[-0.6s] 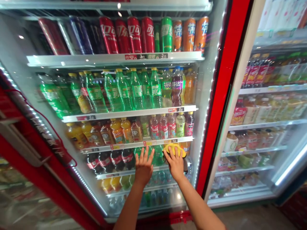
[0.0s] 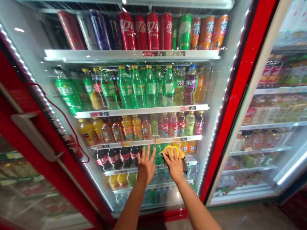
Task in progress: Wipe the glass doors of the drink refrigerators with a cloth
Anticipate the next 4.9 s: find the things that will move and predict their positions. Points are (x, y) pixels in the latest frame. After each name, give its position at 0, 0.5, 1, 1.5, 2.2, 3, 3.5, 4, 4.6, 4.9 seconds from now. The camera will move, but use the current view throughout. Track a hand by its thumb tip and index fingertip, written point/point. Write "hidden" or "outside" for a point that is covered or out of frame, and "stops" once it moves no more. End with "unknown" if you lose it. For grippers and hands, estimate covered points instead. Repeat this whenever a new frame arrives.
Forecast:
yellow and gray cleaning cloth: (174, 152) (168, 149) (163, 151) (150, 152) (140, 160) (118, 154) (101, 158) (86, 164) (84, 167) (79, 147)
left hand: (152, 163)/(156, 149) (145, 162)/(146, 149) (138, 165)/(137, 152) (126, 167)/(124, 153) (110, 172)/(112, 158) (85, 179)/(90, 162) (68, 186)/(68, 170) (54, 189)/(55, 172) (48, 191)/(56, 170) (49, 188)/(54, 168)
right hand: (170, 161)/(163, 153) (164, 158)/(156, 149) (159, 159)/(151, 151) (146, 161)/(139, 153) (136, 168)/(128, 161) (112, 163)/(104, 155) (96, 168)/(84, 161) (78, 176)/(66, 174) (79, 180)/(68, 180) (76, 158)/(60, 155)

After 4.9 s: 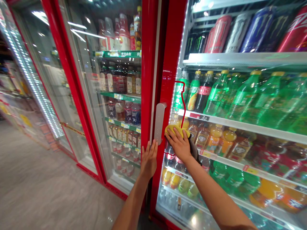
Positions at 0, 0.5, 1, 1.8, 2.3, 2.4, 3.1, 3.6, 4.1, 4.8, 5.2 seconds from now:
yellow and gray cleaning cloth: (178, 134) (166, 130) (167, 113) (167, 151) (178, 143) (176, 149) (180, 139) (194, 142) (205, 148) (227, 168) (242, 167)
left hand: (151, 156)/(157, 142) (152, 158)/(157, 144) (154, 152)/(157, 140) (149, 161)/(152, 148) (153, 155)/(157, 141) (154, 154)/(158, 141) (156, 150)/(161, 138) (165, 152)/(170, 141) (176, 153)/(182, 141) (189, 160)/(197, 149) (198, 161)/(206, 150)
right hand: (173, 142)/(165, 134) (161, 140)/(152, 137) (162, 121)/(152, 118) (165, 161)/(160, 159) (171, 151)/(168, 148) (169, 155)/(167, 152) (170, 148)/(169, 142) (185, 148)/(181, 145) (195, 154)/(190, 149) (215, 172)/(213, 161) (227, 172)/(226, 161)

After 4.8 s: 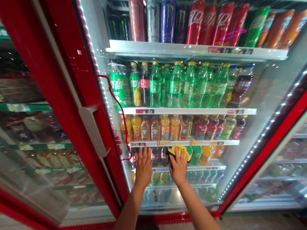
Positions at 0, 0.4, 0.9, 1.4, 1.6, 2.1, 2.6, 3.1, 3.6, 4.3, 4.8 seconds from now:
yellow and gray cleaning cloth: (179, 153) (189, 148) (197, 149) (210, 148) (202, 148) (209, 151) (217, 149) (227, 148) (231, 149) (251, 146) (261, 143)
left hand: (147, 161)/(150, 148) (155, 159)/(158, 146) (163, 159)/(168, 147) (171, 162)/(178, 148) (176, 161)/(183, 149) (185, 162)/(193, 149) (194, 162)/(202, 150) (202, 163)/(209, 150) (211, 163)/(218, 149) (216, 160)/(225, 148) (224, 156)/(235, 146)
right hand: (172, 162)/(168, 152) (180, 157)/(177, 148) (189, 159)/(187, 149) (201, 157)/(200, 145) (196, 160)/(191, 148) (203, 162)/(198, 149) (210, 159)/(208, 146) (221, 158)/(217, 146) (226, 160)/(221, 148) (243, 153)/(242, 142) (252, 150)/(257, 138)

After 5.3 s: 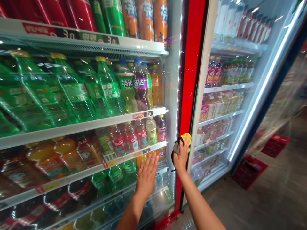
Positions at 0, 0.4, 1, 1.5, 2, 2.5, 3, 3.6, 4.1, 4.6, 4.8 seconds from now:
yellow and gray cleaning cloth: (184, 142) (182, 126) (173, 127) (162, 135) (154, 140) (146, 138) (131, 142) (102, 159) (92, 152) (57, 169) (66, 162)
left hand: (152, 171)/(159, 157) (149, 166)/(153, 152) (138, 168)/(141, 152) (126, 171)/(130, 154) (111, 179)/(113, 164) (89, 191)/(90, 173) (64, 199)/(52, 187) (34, 213)/(37, 190) (9, 225)/outside outside outside
right hand: (177, 151)/(179, 139) (174, 135)/(175, 122) (167, 140)/(163, 127) (157, 149)/(151, 136) (150, 156)/(141, 142) (142, 155)/(132, 140) (126, 161)/(114, 143) (101, 176)/(82, 170) (89, 168)/(73, 164) (44, 192)/(31, 192) (52, 184)/(40, 181)

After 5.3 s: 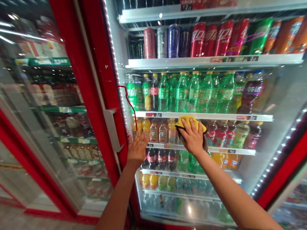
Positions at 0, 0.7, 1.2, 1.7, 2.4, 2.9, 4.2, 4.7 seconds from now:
yellow and gray cleaning cloth: (191, 127) (160, 120) (142, 121) (130, 124) (131, 105) (152, 108) (180, 98) (194, 98)
left hand: (144, 147)/(150, 134) (132, 147)/(138, 134) (121, 146)/(127, 134) (113, 146)/(113, 133) (113, 138)/(110, 125) (118, 135)/(116, 121) (153, 126)/(157, 111) (168, 123)/(175, 109)
right hand: (181, 135)/(176, 129) (152, 128)/(145, 123) (135, 131)/(128, 127) (125, 133)/(118, 130) (123, 118)/(116, 110) (145, 118)/(136, 110) (174, 112)/(167, 105) (187, 112)/(178, 105)

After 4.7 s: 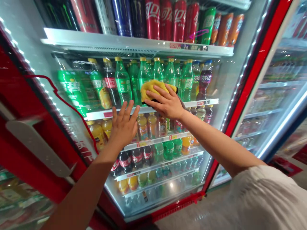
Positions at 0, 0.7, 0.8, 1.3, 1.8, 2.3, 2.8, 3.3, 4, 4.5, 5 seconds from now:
yellow and gray cleaning cloth: (159, 91) (193, 93) (187, 100) (201, 95) (218, 91) (227, 90) (237, 91) (242, 82) (253, 59) (244, 50) (236, 45)
left hand: (135, 123)/(139, 106) (150, 123)/(156, 106) (153, 123)/(159, 105) (166, 120)/(173, 104) (181, 112)/(192, 96) (193, 107)/(207, 92) (203, 109)/(217, 96) (206, 104)/(220, 92) (211, 99)/(222, 88) (204, 95)/(215, 82) (196, 94)/(206, 79)
right hand: (155, 108)/(143, 101) (182, 105)/(180, 93) (179, 111)/(175, 102) (191, 106)/(191, 96) (209, 100)/(208, 88) (218, 98)/(218, 87) (230, 97)/(228, 88) (233, 90)/(233, 78) (240, 64)/(246, 50) (230, 58)/(233, 44) (223, 55)/(227, 37)

